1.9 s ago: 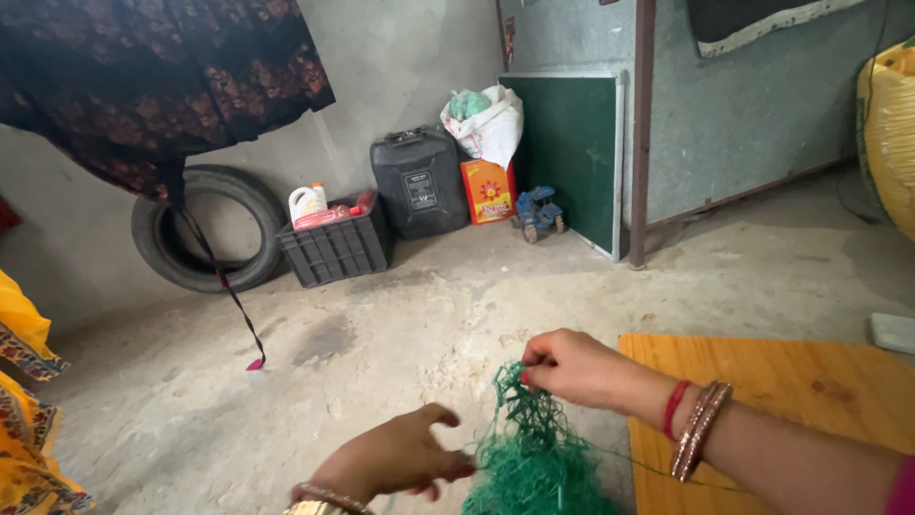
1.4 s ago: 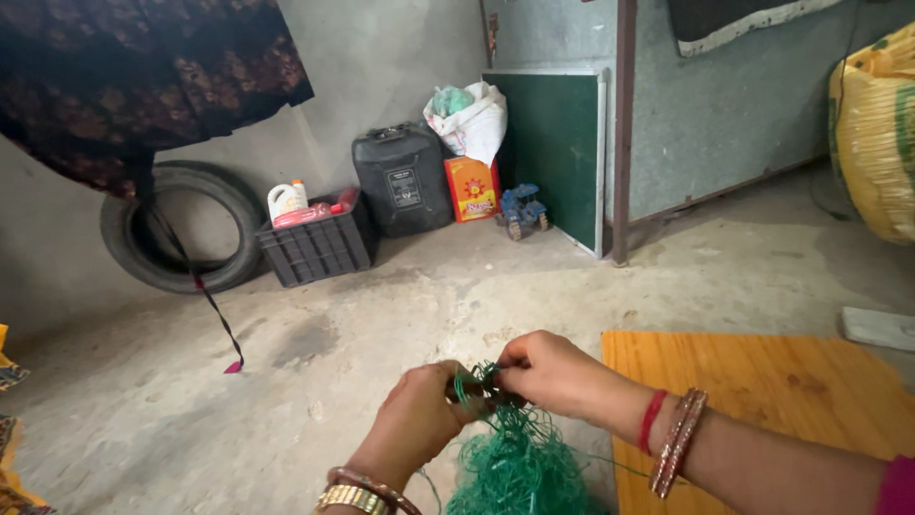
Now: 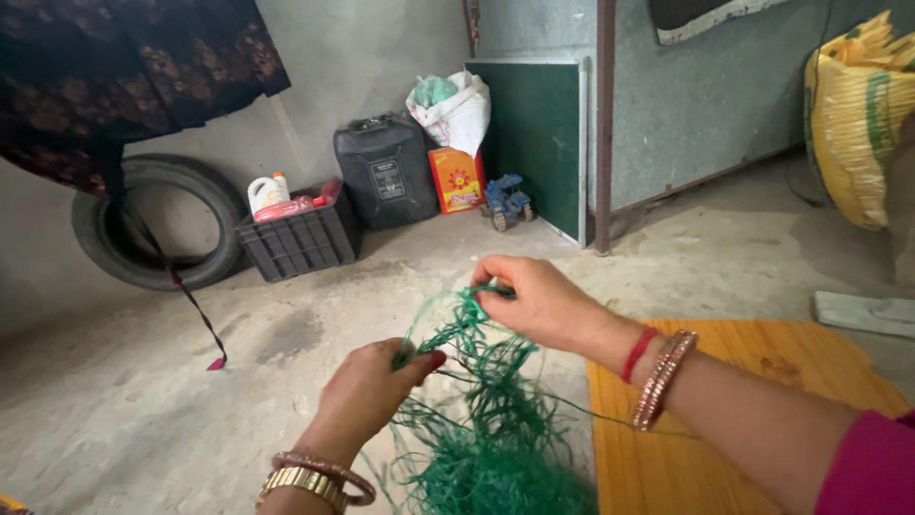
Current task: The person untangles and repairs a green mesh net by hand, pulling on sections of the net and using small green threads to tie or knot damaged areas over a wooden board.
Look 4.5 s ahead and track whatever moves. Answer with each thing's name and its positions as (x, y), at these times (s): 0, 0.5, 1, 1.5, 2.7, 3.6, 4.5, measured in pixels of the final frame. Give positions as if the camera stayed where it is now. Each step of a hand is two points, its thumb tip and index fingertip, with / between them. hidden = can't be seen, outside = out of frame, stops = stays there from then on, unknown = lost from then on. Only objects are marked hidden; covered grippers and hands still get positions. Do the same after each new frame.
tangled green mesh net: (486, 422) (453, 414) (451, 331) (546, 433) (516, 432) (491, 331) (635, 142)
left hand: (440, 358)/(416, 373) (373, 325)/(364, 320) (373, 251)/(358, 223) (319, 470)/(317, 481) (416, 408)/(417, 402) (505, 266)/(495, 249) (556, 203)/(552, 201)
right hand: (476, 297)/(474, 292) (507, 343)/(508, 322) (546, 237)/(542, 220) (704, 380)/(702, 382) (483, 398)/(474, 396) (511, 309)/(504, 306) outside

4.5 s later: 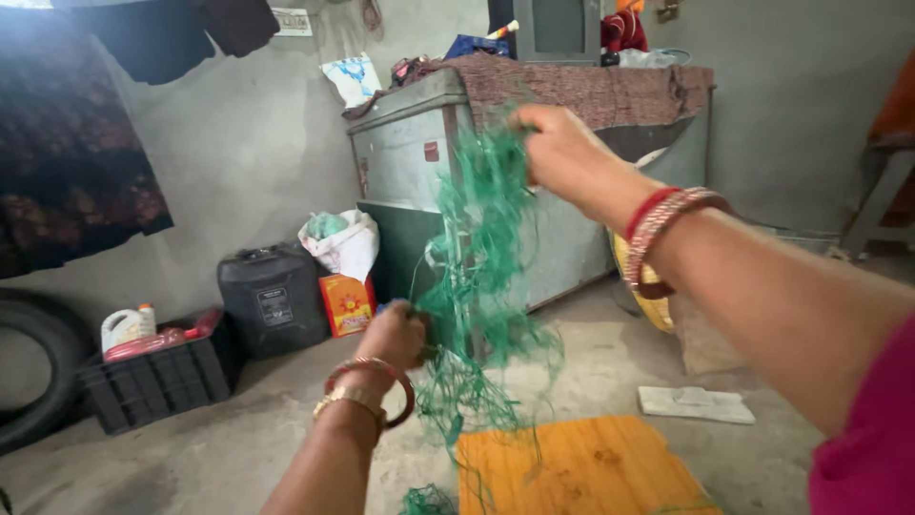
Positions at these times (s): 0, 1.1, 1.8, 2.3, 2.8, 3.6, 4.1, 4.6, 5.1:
tangled green mesh net: (479, 272) (527, 369) (559, 339) (610, 460) (588, 464) (560, 474) (560, 478) (545, 499) outside
left hand: (429, 317)/(426, 315) (464, 259)/(474, 274) (501, 445)/(502, 445) (406, 261)/(417, 278) (203, 143)/(230, 126) (495, 404)/(493, 399) (488, 384)/(482, 380) (472, 421)/(475, 418) (450, 442)/(453, 449)
right hand: (520, 147)/(498, 150) (523, 282)/(510, 281) (582, 233)/(567, 225) (566, 280)/(550, 259) (501, 409)/(495, 418) (526, 394)/(513, 389) (528, 398)/(520, 397) (491, 393)/(487, 400) (462, 438)/(462, 431)

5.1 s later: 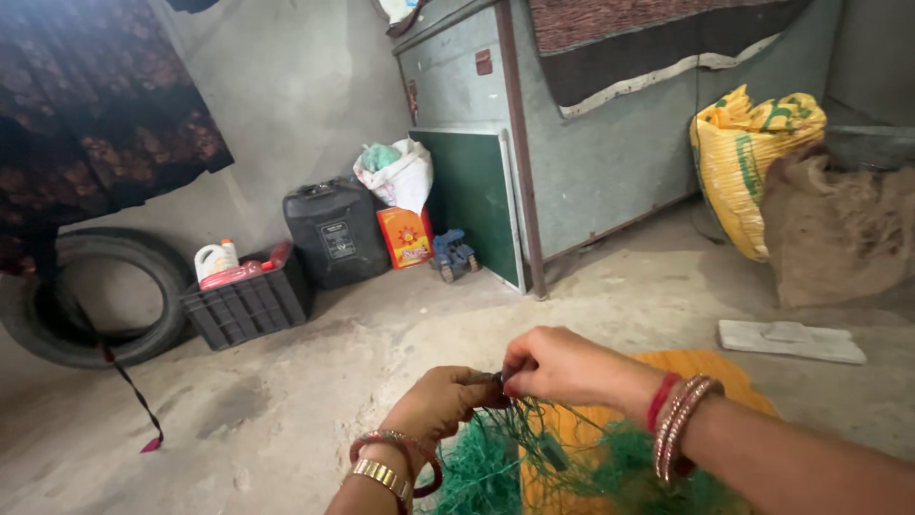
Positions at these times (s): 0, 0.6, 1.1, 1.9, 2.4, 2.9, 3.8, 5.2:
tangled green mesh net: (558, 465) (541, 465) (550, 466) (591, 461) (583, 457) (584, 457) (556, 453) (549, 457)
left hand: (501, 390)/(505, 395) (478, 403)/(480, 409) (475, 371)/(488, 385) (500, 419)/(504, 420) (461, 399)/(471, 395) (510, 381)/(513, 380) (503, 351)/(508, 359) (458, 331)/(464, 343)
right hand: (513, 387)/(514, 379) (512, 403)/(510, 400) (537, 436)/(545, 429) (546, 305)/(535, 307) (573, 308)/(554, 304) (549, 322)/(525, 312) (530, 387)/(530, 387) (557, 400)/(545, 396)

